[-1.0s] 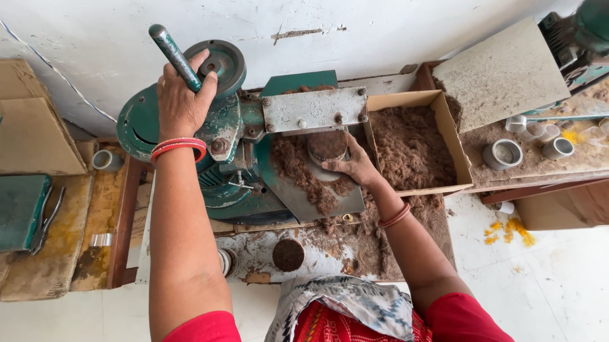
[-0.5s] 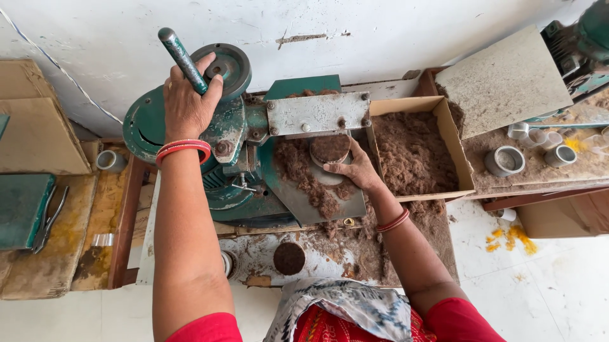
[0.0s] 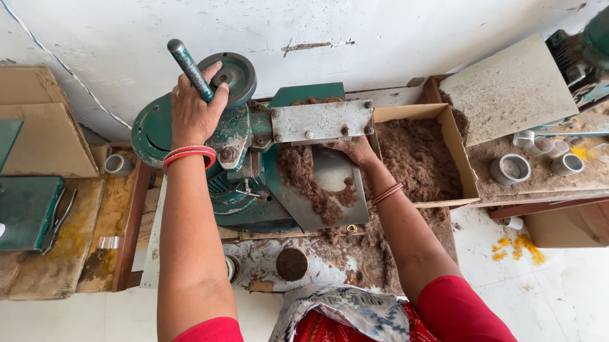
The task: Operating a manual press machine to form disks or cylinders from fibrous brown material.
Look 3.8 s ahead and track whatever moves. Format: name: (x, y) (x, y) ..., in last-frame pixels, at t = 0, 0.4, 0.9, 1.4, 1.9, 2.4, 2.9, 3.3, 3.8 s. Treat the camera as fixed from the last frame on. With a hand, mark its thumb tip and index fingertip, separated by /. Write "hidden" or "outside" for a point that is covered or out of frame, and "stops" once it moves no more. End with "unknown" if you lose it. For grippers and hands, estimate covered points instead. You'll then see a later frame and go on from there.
metal cylinder cup filled with brown fibers: (334, 165) (336, 168) (332, 161) (334, 163) (336, 166) (332, 150) (336, 162) (337, 163) hidden
right hand: (329, 144)/(331, 126) (336, 189)/(344, 149) (328, 170)/(339, 137) (330, 147)/(332, 127) (342, 191)/(350, 144) (329, 157)/(337, 131) (335, 178)/(348, 141) (333, 180)/(345, 144) (327, 151)/(332, 130)

